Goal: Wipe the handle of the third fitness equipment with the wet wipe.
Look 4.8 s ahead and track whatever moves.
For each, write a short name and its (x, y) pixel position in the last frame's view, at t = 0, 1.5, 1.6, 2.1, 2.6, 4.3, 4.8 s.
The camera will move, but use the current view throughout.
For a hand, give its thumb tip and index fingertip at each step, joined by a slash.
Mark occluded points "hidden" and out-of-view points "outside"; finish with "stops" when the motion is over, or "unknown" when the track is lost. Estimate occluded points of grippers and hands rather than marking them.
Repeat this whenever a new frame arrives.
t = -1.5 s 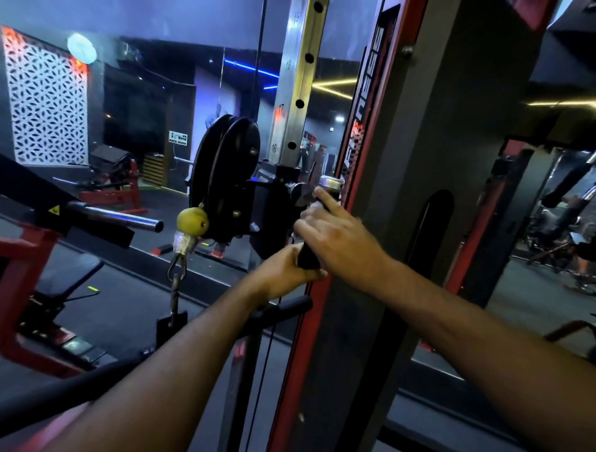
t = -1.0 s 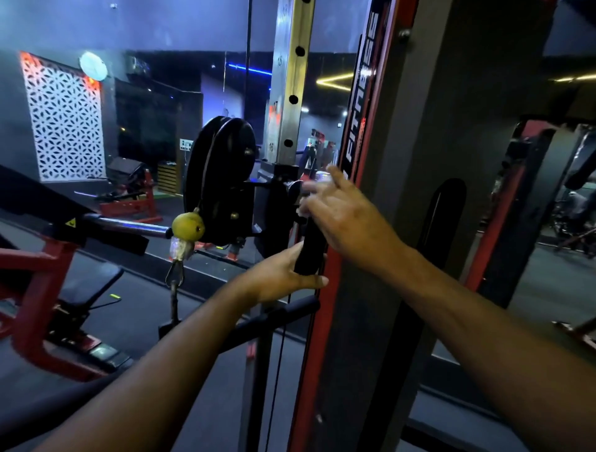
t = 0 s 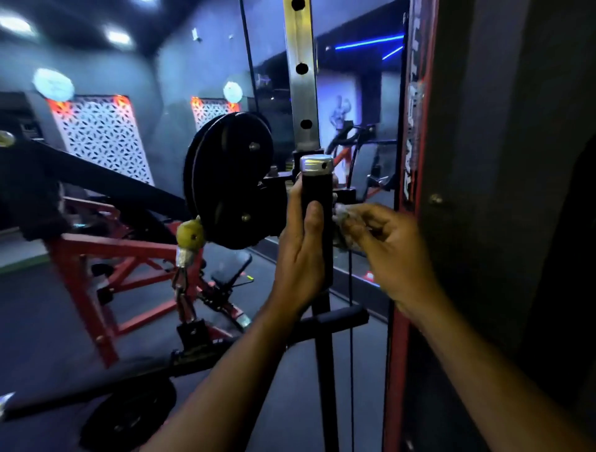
white wet wipe: (343, 215) hidden hidden (318, 249) (329, 265) hidden hidden
left hand: (314, 200)/(314, 175) (323, 251)/(339, 253) (321, 251)/(338, 251) (319, 254)/(323, 261) (317, 253)/(335, 256) unknown
right hand: (344, 215)/(336, 207) (319, 261)/(314, 258) (321, 268)/(314, 264) (318, 248)/(314, 243) (330, 268)/(319, 259) unknown

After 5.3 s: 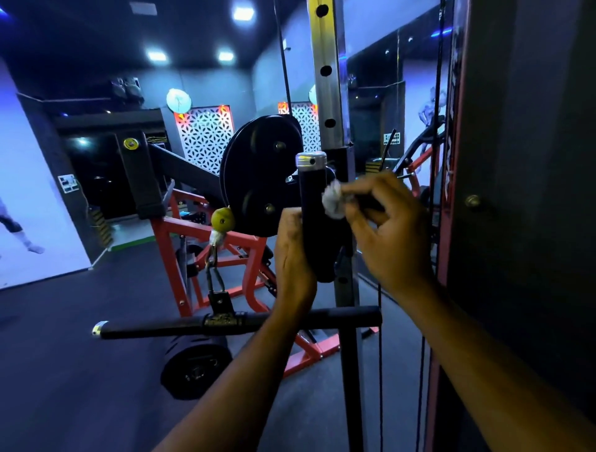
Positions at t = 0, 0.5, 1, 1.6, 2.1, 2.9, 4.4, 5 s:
white wet wipe: (334, 199) (323, 244) (342, 267) (336, 262) (328, 195) (336, 231) (280, 206) (273, 230)
left hand: (299, 212)/(312, 216) (304, 199)/(334, 207) (303, 209)/(337, 198) (299, 213)/(335, 205) (297, 212)/(337, 212) (293, 230)/(334, 228) (267, 229)/(329, 236) (260, 230)/(306, 238)
right hand: (344, 196)/(344, 189) (334, 254)/(332, 244) (343, 269)/(343, 261) (336, 257)/(330, 266) (333, 167)/(323, 188) (336, 236)/(336, 217) (272, 213)/(294, 215) (270, 246)/(287, 249)

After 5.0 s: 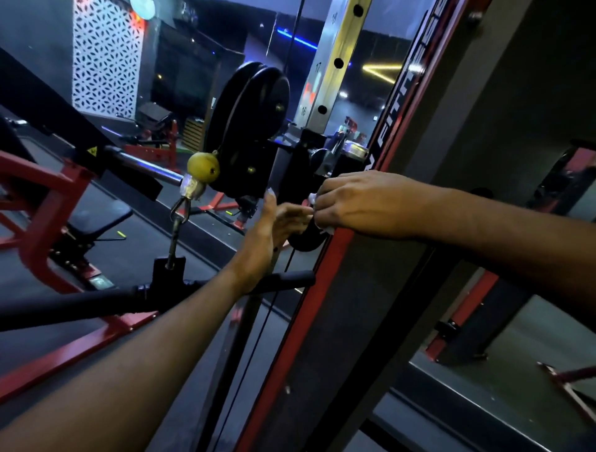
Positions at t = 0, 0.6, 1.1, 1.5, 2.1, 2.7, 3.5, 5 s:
white wet wipe: (314, 202) (269, 195) (268, 193) (267, 191) (266, 192) (265, 194) (322, 189) (333, 204)
left hand: (266, 195)/(308, 211) (236, 210)/(261, 220) (233, 207)/(260, 217) (231, 206)/(257, 218) (228, 208)/(255, 222) (230, 201)/(260, 220) (260, 186)/(290, 198) (303, 203)/(325, 209)
right hand: (323, 219)/(314, 221) (276, 230)/(271, 227) (270, 226)/(265, 220) (270, 211)/(263, 207) (275, 209)/(269, 204) (306, 236)/(304, 239) (326, 184)/(327, 187) (346, 212)/(339, 208)

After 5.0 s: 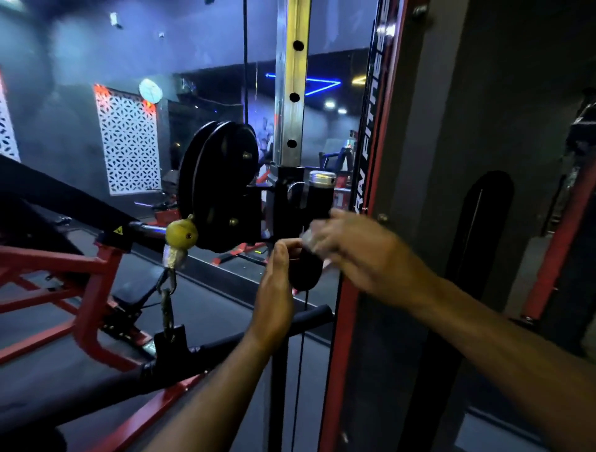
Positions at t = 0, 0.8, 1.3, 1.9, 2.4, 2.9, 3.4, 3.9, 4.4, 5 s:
white wet wipe: (310, 239) (332, 190) (320, 197) (317, 261) (290, 251) (298, 261) (294, 269) (296, 268) (294, 297) (309, 298)
left hand: (282, 244)/(310, 242) (300, 196)/(306, 174) unknown
right hand: (325, 243)/(318, 241) (328, 190)/(319, 185) (324, 201)/(315, 189) (320, 271)/(312, 252) (304, 256)/(293, 248) (299, 266)/(298, 261) (295, 267)/(288, 265) (295, 273)/(293, 265) (293, 287)/(285, 285) (305, 290)/(296, 285)

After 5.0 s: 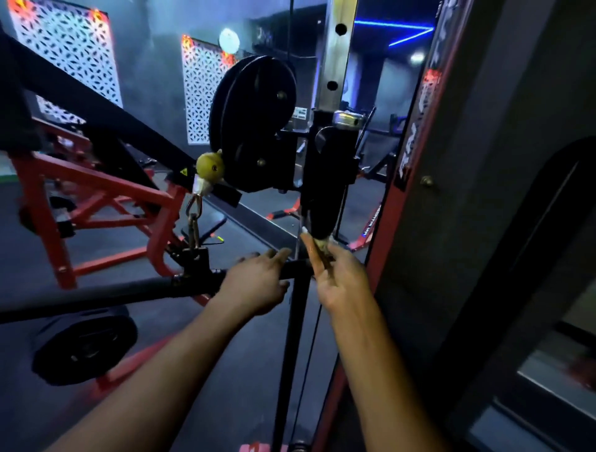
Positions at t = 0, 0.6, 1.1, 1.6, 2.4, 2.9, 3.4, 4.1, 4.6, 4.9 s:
white wet wipe: (323, 248) (321, 191) (295, 306) (230, 383) (174, 420) (170, 397) (157, 430) (152, 404) (173, 351) (166, 345)
black straight bar cable handle: (196, 283) (191, 284) (186, 286) (176, 276) (161, 276) (164, 271) (167, 268) (172, 269) (179, 266) (179, 267)
left hand: (288, 279)/(288, 245) (289, 293)/(293, 250) (275, 320)/(281, 291) (209, 373)/(196, 342) (173, 367)/(197, 375) (174, 337)/(197, 358) (166, 338)/(188, 353) (155, 354)/(189, 366) stops
right hand: (321, 240)/(313, 233) (321, 204)/(325, 197) (298, 308)/(295, 305) (228, 391)/(227, 374) (176, 435)/(172, 403) (174, 401)/(174, 383) (164, 450)/(161, 428) (164, 419)/(161, 401) (186, 344)/(180, 339) (183, 335)/(174, 331)

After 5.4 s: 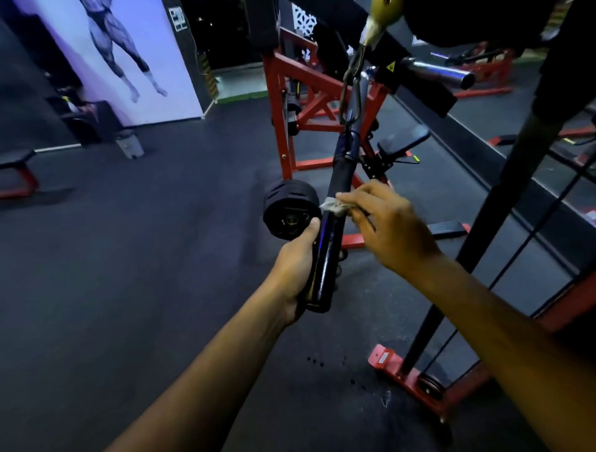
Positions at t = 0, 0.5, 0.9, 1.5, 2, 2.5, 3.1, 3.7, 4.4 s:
white wet wipe: (333, 205) (337, 194) (336, 188) (349, 180) (350, 230) (366, 283) (376, 169) (348, 149) (348, 157)
black straight bar cable handle: (346, 149) (352, 152) (348, 150) (353, 152) (352, 154) (355, 152) (362, 136) (354, 135) (353, 139)
left hand: (315, 216)/(340, 236) (334, 219)/(357, 237) (344, 221)/(356, 233) (367, 227)/(375, 230) (330, 226)/(373, 241) (349, 224)/(372, 249) (345, 202)/(358, 209) (332, 199)/(360, 213) (333, 204)/(362, 222)
right hand: (350, 208)/(340, 193) (345, 188)/(338, 188) (347, 186)/(339, 186) (360, 177)/(350, 177) (364, 222)/(351, 222) (377, 285)/(359, 274) (385, 166)/(376, 153) (357, 147)/(350, 149) (358, 155)/(354, 158)

